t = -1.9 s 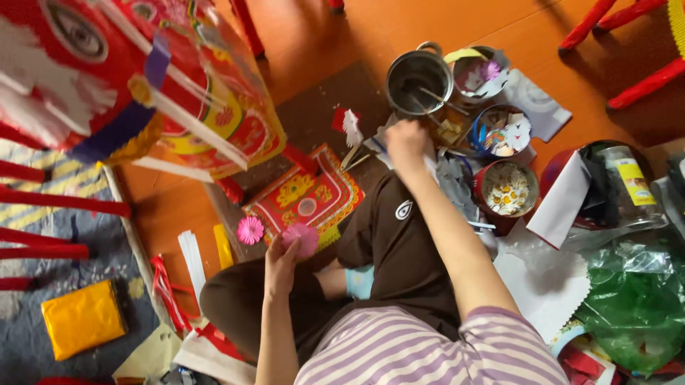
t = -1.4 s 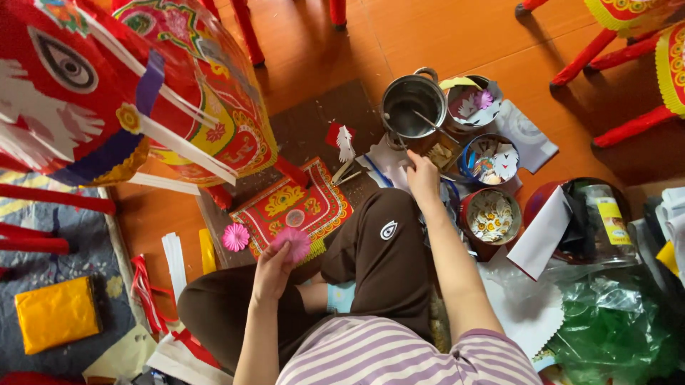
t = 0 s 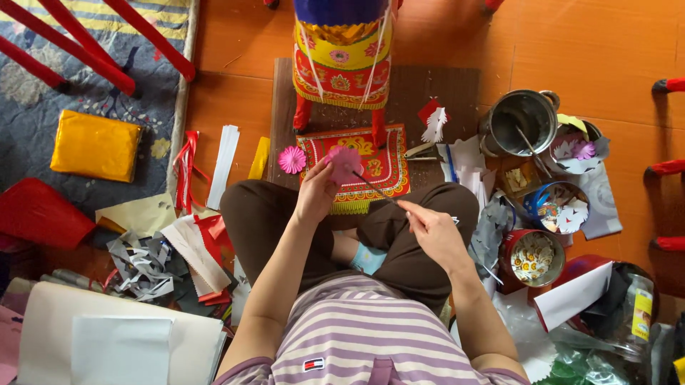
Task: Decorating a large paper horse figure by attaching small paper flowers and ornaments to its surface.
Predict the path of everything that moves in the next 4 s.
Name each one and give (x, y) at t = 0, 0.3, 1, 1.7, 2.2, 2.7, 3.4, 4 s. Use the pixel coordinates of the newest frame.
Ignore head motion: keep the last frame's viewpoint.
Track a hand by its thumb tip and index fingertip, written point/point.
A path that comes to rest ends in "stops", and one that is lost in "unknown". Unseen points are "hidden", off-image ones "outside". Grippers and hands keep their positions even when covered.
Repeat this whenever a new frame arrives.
large pink paper flower: (344, 164) (351, 165) (327, 187) (297, 199) (302, 198) (306, 194) (299, 193) (301, 184)
thin dark glue brush: (381, 192) (383, 179) (423, 96) (409, 79) (498, 120) (545, 148) stops
decorated red paper horse: (341, 48) (341, 48) (341, 48) (341, 48) (341, 48) (341, 48) outside outside
left hand: (330, 165)/(334, 156) (338, 166)/(340, 158) (318, 185)/(323, 174) (288, 199)/(297, 186) (293, 195)/(304, 188) (295, 189)/(308, 184) (290, 181)/(303, 181) (292, 172)/(305, 172)
right hand: (409, 216)/(397, 204) (413, 210)/(402, 195) (435, 132)/(432, 118) (424, 106)/(421, 94) (505, 145)/(501, 131) (450, 88)/(450, 76) (399, 46)/(400, 40) (478, 78)/(485, 69)

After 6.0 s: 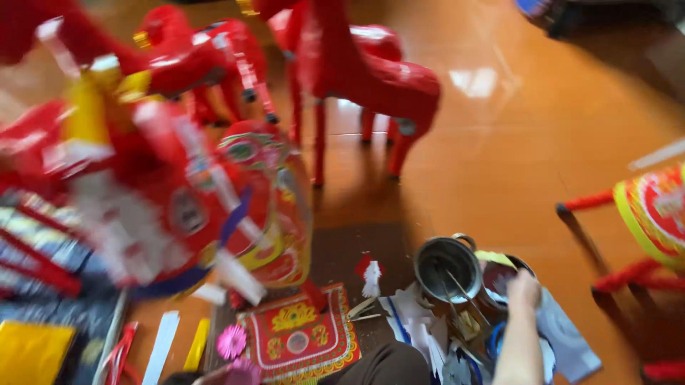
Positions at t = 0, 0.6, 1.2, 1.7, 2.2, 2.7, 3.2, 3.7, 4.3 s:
large pink paper flower: (242, 373) outside outside outside outside outside outside outside outside
small lilac paper flower: hidden (361, 331) outside outside outside outside outside outside outside
left hand: (255, 377)/(269, 377) (225, 378)/(231, 373) outside outside outside outside outside outside outside
right hand: (519, 280)/(520, 278) (366, 331)/(363, 325) outside outside outside outside outside outside outside/(263, 381)

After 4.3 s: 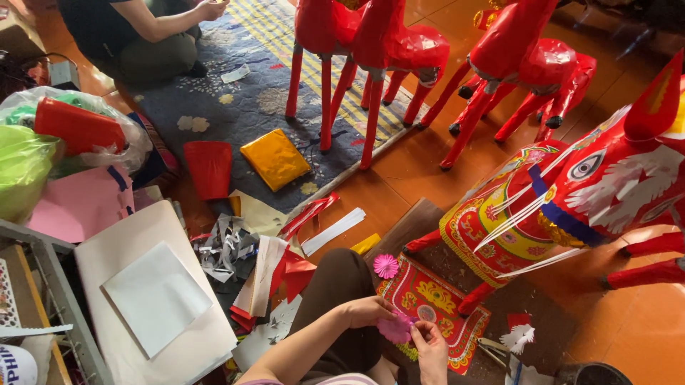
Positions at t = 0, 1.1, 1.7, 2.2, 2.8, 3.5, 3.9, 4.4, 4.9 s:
large pink paper flower: (395, 329) (394, 327) (397, 328) (395, 326) (383, 258) (387, 262) (422, 323) (424, 311) (436, 319)
small lilac paper flower: (406, 321) (405, 319) (407, 321) (408, 326) (441, 333) (435, 315) (442, 318) (450, 320) (444, 316)
small lilac paper flower: hidden hidden hidden (409, 316) (386, 252) (367, 238) stops
left hand: (398, 318)/(400, 322) (400, 319)/(406, 321) (401, 321)/(404, 324) (403, 317)/(406, 322) (381, 252)/(387, 249) (383, 249)/(388, 250) (418, 315)/(432, 325) (417, 299)/(427, 300) (426, 309)/(435, 311)
right hand: (412, 326)/(415, 324) (408, 328)/(408, 323) (412, 328)/(415, 327) (417, 326)/(420, 331) (449, 342)/(452, 340) (438, 320)/(442, 315) (443, 325)/(449, 319) (451, 326)/(455, 326) (438, 317)/(457, 313)

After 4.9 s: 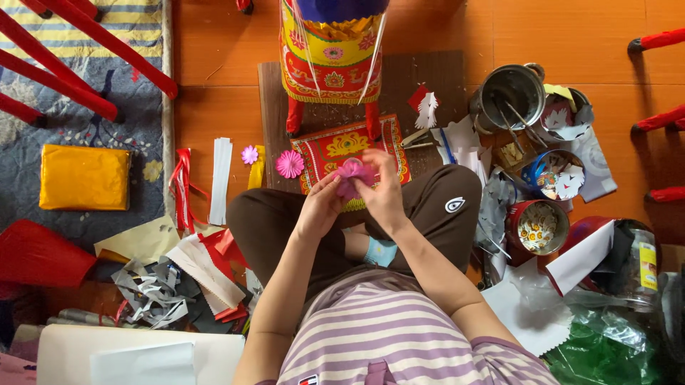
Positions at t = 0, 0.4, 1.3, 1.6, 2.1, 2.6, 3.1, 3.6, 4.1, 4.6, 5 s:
large pink paper flower: (352, 180) (357, 181) (358, 182) (358, 178) (350, 176) (349, 183) (341, 178) (318, 149) (318, 152) (347, 154) (372, 155)
thin dark glue brush: (526, 124) (526, 124) (526, 124) (526, 124) (526, 124) (512, 121) (483, 129) (375, 177) (364, 178) (401, 166) (527, 112)
left hand: (339, 177)/(348, 170) (351, 180)/(356, 173) (359, 187)/(355, 169) (359, 184)/(352, 165) (347, 177)/(340, 162) (343, 189)/(342, 186) (330, 177)/(332, 178) (302, 147)/(305, 139) (303, 159)/(307, 152) (331, 158)/(335, 154) (354, 157)/(360, 151)
right hand: (351, 178)/(360, 161) (353, 182)/(356, 169) (373, 165)/(365, 165) (362, 178)/(366, 175) (410, 154)/(411, 146) (508, 145)/(506, 127) (479, 138)/(478, 130) (418, 195)/(400, 182) (401, 197)/(383, 186) (434, 191)/(422, 178) (518, 142)/(525, 123)

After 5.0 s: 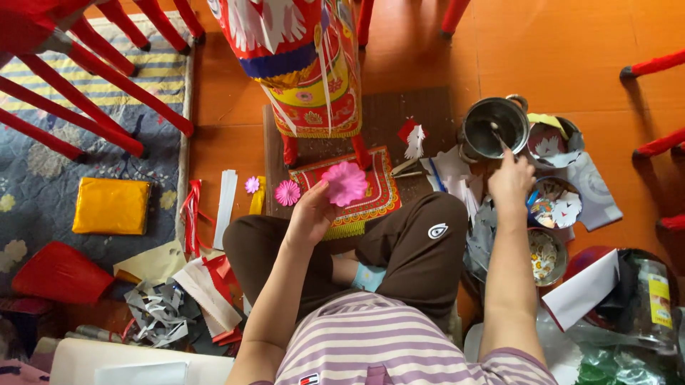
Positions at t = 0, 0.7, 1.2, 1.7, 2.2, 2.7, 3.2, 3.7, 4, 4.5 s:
large pink paper flower: (345, 183) (312, 175) (282, 146) outside outside outside outside outside outside outside
thin dark glue brush: (502, 141) (498, 155) stops
left hand: (327, 185)/(334, 179) (318, 193)/(306, 163) (281, 152)/(274, 138) outside outside outside outside outside outside outside
right hand: (496, 169)/(500, 151) (315, 183)/(318, 174) (298, 146)/(305, 138) outside outside outside outside outside outside outside

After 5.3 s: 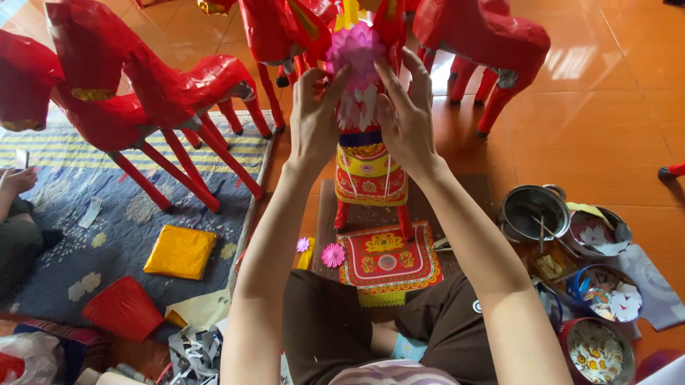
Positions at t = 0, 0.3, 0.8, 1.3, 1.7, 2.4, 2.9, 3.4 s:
large pink paper flower: (356, 53) (352, 54) (355, 54) (352, 57) (352, 66) (352, 66) (338, 81) hidden
decorated red paper horse: (366, 139) (366, 139) (366, 139) (366, 139) (366, 139) (368, 158) (346, 150) (427, 96)
left hand: (332, 92)/(346, 67) (322, 95)/(345, 67) (314, 94)/(330, 68) (313, 92)/(326, 71) (310, 114)/(331, 91) (335, 220)/(333, 208) (346, 232)/(353, 220) (379, 188)/(368, 181)
right hand: (384, 96)/(381, 61) (364, 80)/(354, 55) (369, 87)/(357, 72) (399, 94)/(376, 67) (404, 102)/(375, 87) (414, 217)/(413, 198) (399, 227)/(398, 220) (456, 208)/(468, 211)

